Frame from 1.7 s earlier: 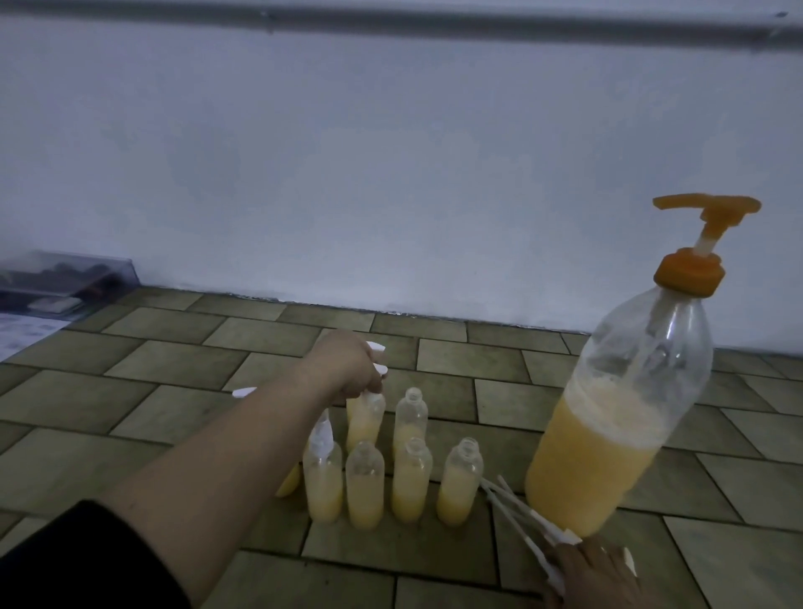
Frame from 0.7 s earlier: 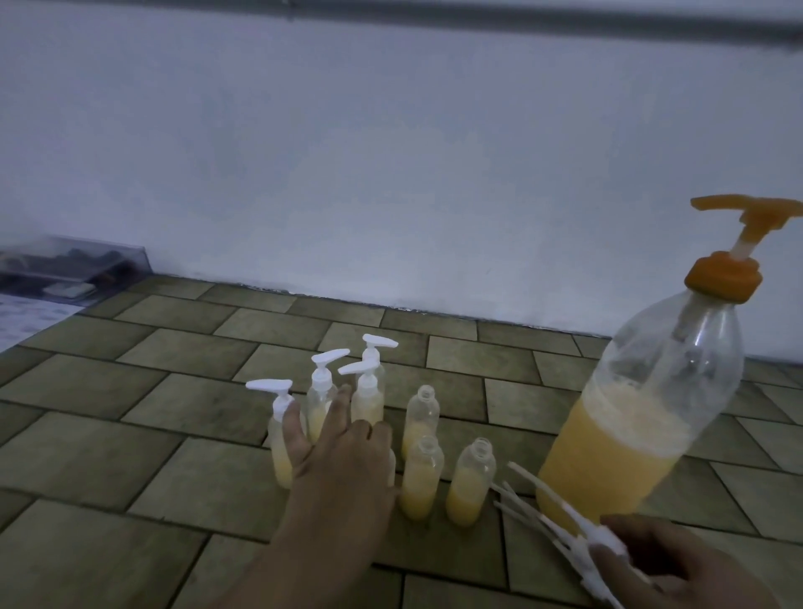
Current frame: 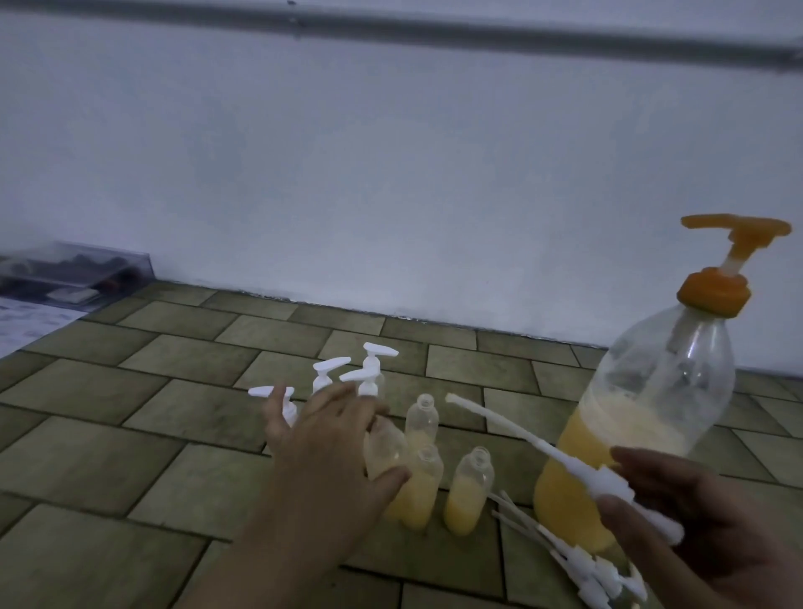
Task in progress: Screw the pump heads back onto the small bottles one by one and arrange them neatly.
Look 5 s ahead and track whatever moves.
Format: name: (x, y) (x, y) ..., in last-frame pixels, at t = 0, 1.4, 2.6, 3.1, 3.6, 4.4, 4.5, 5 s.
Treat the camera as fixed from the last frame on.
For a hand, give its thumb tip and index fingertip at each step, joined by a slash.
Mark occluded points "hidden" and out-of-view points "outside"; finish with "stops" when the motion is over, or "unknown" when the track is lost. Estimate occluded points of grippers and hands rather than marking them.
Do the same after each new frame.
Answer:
small clear bottle of yellow liquid: (385, 457) (391, 436) (405, 435) (413, 440) (425, 438) (397, 440) (393, 441) (374, 442)
white pump head with tube: (606, 485) (408, 377) (424, 384) (430, 389) (429, 399) (394, 407) (390, 408) (369, 412)
white pump head with tube: hidden hidden hidden hidden hidden (597, 567) (583, 577) (576, 566)
left hand: (419, 485)/(397, 432) (440, 446)/(416, 396) (445, 447)/(431, 398) (452, 442)/(433, 403) (433, 437)/(426, 392) (386, 430)/(362, 358) (392, 431)/(364, 353) (457, 488)/(419, 422)
right hand: (612, 542)/(604, 467) (399, 404)/(398, 371) (409, 411)/(423, 390) (408, 413)/(416, 398) (449, 403)/(476, 362) (554, 560)/(562, 556) (541, 598)/(561, 580) (567, 545)/(571, 567)

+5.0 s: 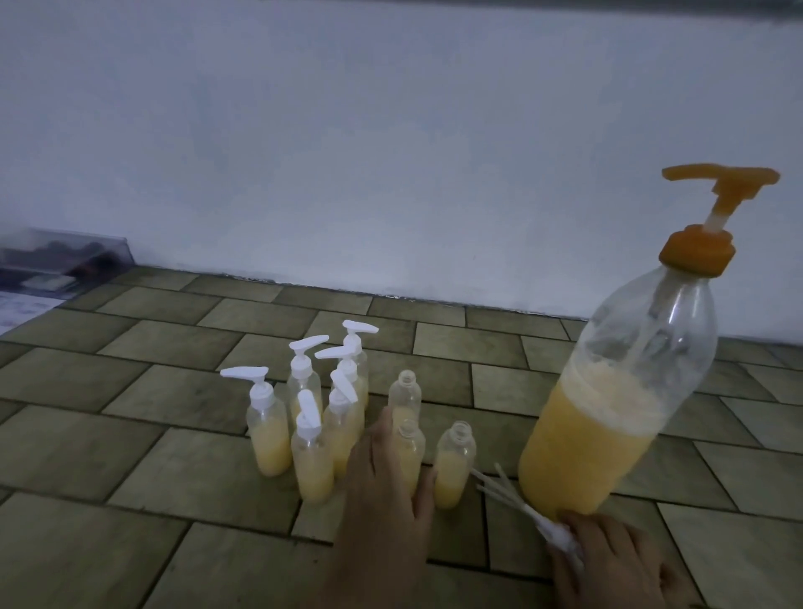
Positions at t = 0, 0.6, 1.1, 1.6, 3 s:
small clear bottle of yellow liquid: (406, 457) (408, 427) (434, 435) (429, 454) (417, 446)
white pump head with tube: (558, 535) (590, 473) (517, 426) (470, 377) (458, 385)
left hand: (437, 463)/(397, 398) (435, 437)/(407, 380) (447, 449)/(431, 392) (471, 465)/(452, 377) (450, 457)/(435, 386)
right hand: (548, 515)/(555, 535) (585, 479)/(579, 444) (510, 445)/(491, 390) (441, 435)/(462, 379) (427, 406)/(437, 376)

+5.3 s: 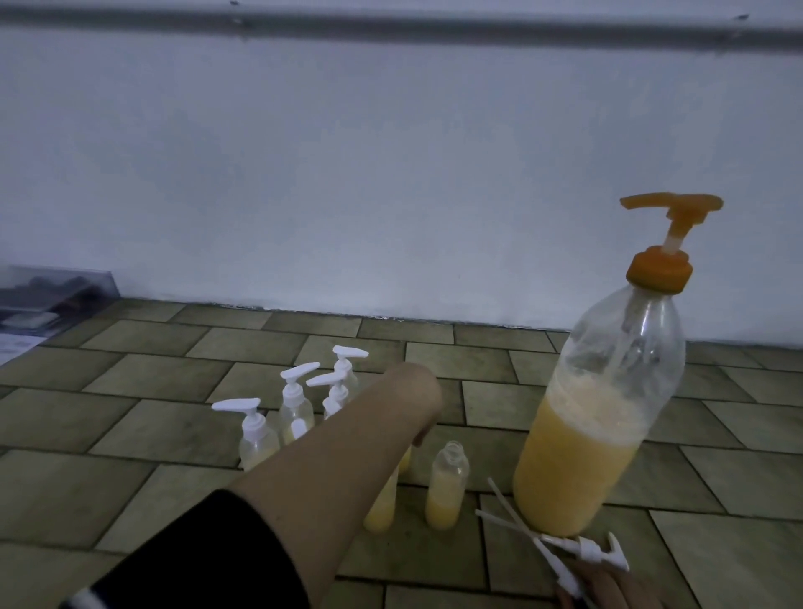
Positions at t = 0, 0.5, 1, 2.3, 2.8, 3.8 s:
small clear bottle of yellow liquid: hidden hidden hidden (399, 385) (415, 399) (409, 392)
white pump head with tube: hidden hidden hidden (432, 329) (448, 337) (452, 332)

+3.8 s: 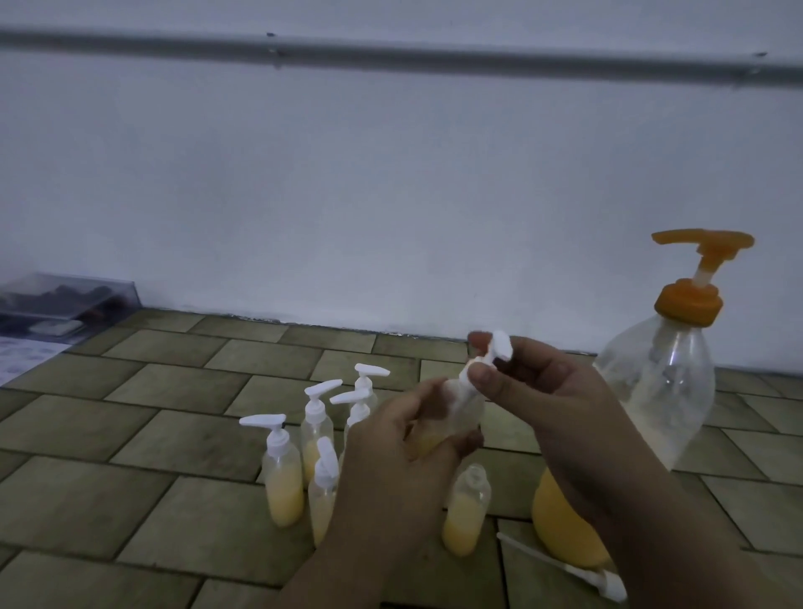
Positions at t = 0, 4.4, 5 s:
small clear bottle of yellow liquid: (445, 418) hidden (407, 437)
small clear bottle of yellow liquid: (467, 511) (455, 422) (486, 419)
white pump head with tube: (488, 360) hidden (407, 401)
white pump head with tube: (610, 584) (653, 359) (508, 357)
left hand: (484, 434)/(466, 376) (492, 423)/(460, 362) (529, 427)/(504, 356)
right hand: (479, 379)/(465, 350) (639, 407)/(635, 366) (530, 348)/(505, 332)

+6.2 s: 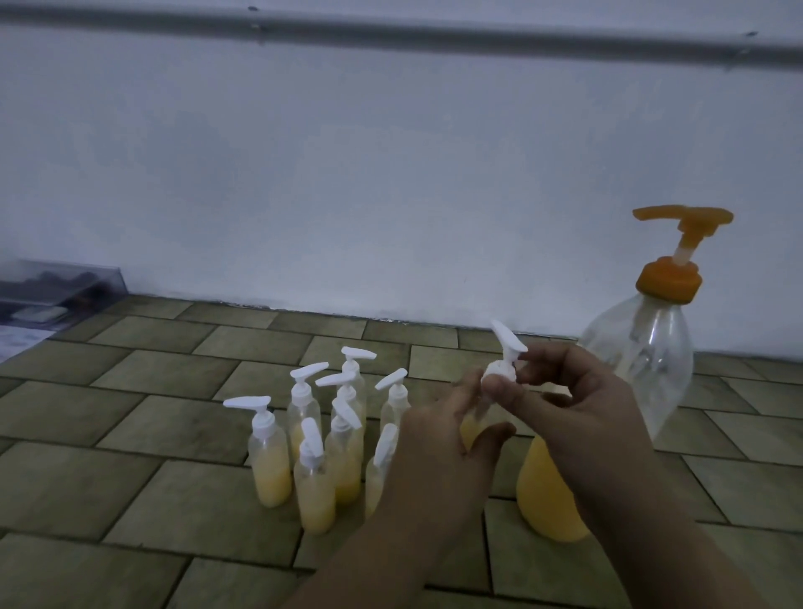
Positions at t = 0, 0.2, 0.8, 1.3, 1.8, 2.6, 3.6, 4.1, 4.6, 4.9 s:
small clear bottle of yellow liquid: (270, 465) (270, 465) (270, 465) (270, 465) (270, 465) (270, 465) (270, 465) (270, 465) (267, 462) (264, 398)
small clear bottle of yellow liquid: (301, 419) (301, 419) (301, 419) (301, 419) (301, 419) (294, 428) (307, 380) (296, 374) stops
small clear bottle of yellow liquid: (356, 387) (356, 387) (356, 387) (356, 387) (356, 387) (346, 374) (346, 368) stops
small clear bottle of yellow liquid: (394, 416) (394, 416) (394, 416) (394, 416) (394, 416) (394, 416) (394, 416) (394, 416) (387, 420) (386, 379)
small clear bottle of yellow liquid: (482, 421) (482, 423) (468, 450) (458, 455) (449, 465) (440, 475) stops
white pump head with tube: (394, 383) (394, 383) (394, 383) (394, 383) (394, 383) (394, 383) (394, 383) (394, 383) (394, 373) (397, 336)
white pump head with tube: (504, 357) (509, 366) (474, 411) (461, 411) (452, 410) hidden hidden (427, 417) stops
left hand: (515, 420)/(505, 359) (512, 419)/(503, 360) (479, 453)/(468, 390) (465, 446)/(447, 409) (451, 435)/(405, 370) (313, 416)/(320, 398) (319, 365)/(330, 350) (224, 311)/(239, 267) (280, 490)/(281, 444) (284, 405)/(272, 397)
right hand: (498, 387)/(504, 357) (488, 387)/(493, 369) (457, 430)/(457, 406) (449, 424)/(455, 417) (439, 427)/(455, 404) (351, 383)/(345, 370) (350, 350)/(359, 344) (414, 394)/(389, 369) (388, 404)/(401, 392) (385, 363)/(405, 349)

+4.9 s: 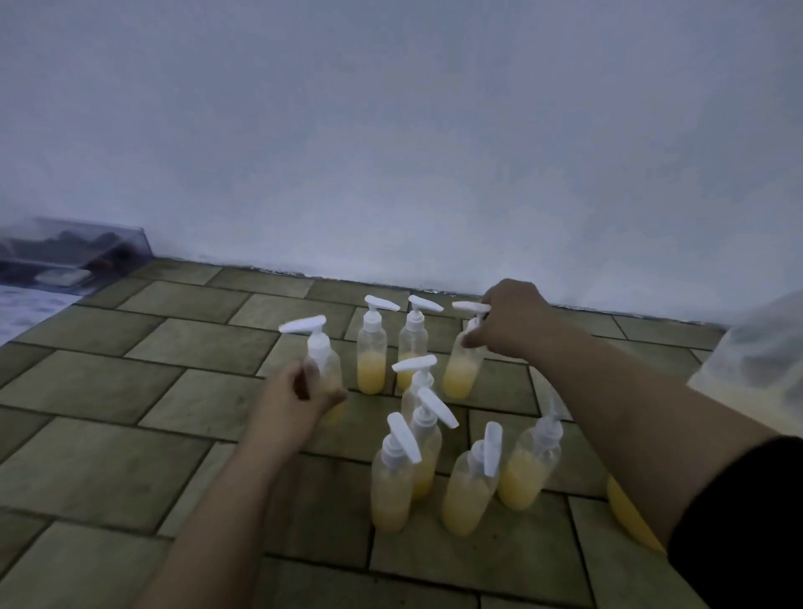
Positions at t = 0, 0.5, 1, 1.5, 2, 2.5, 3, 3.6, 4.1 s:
small clear bottle of yellow liquid: (325, 380) (333, 354) stops
small clear bottle of yellow liquid: (415, 399) (415, 399) (415, 399) (403, 411) (373, 386) stops
small clear bottle of yellow liquid: (391, 490) (391, 490) (391, 490) (356, 466) (318, 387) (332, 383) stops
small clear bottle of yellow liquid: (425, 458) (425, 458) (425, 458) (425, 458) (425, 458) (425, 458) (416, 461) (424, 396) (422, 399)
small clear bottle of yellow liquid: (469, 493) (469, 493) (469, 493) (469, 493) (469, 493) (469, 493) (469, 493) (468, 413) (470, 403)
small clear bottle of yellow liquid: (464, 363) (456, 361) (450, 376) stops
white pump head with tube: (434, 408) (434, 408) (434, 408) (434, 408) (434, 408) (434, 408) (429, 408) (436, 353) (433, 348)
white pump head with tube: (489, 450) (489, 450) (489, 450) (489, 450) (489, 450) (489, 450) (489, 450) (482, 367) (480, 356)
left hand: (345, 388)/(331, 378) (347, 358)/(329, 336) (378, 512)/(368, 427) (374, 469)/(356, 432) (332, 389)/(316, 362) (344, 395)/(327, 359) (437, 489)/(408, 429) (443, 400)/(409, 374) (438, 426)/(405, 397)
right hand: (457, 343)/(480, 327) (444, 341)/(471, 322) (455, 403)/(436, 373) (417, 397)/(399, 388) (374, 367)/(381, 361) (386, 374)/(393, 363) (516, 492)/(448, 438) (472, 391)/(468, 369) (475, 382)/(464, 351)

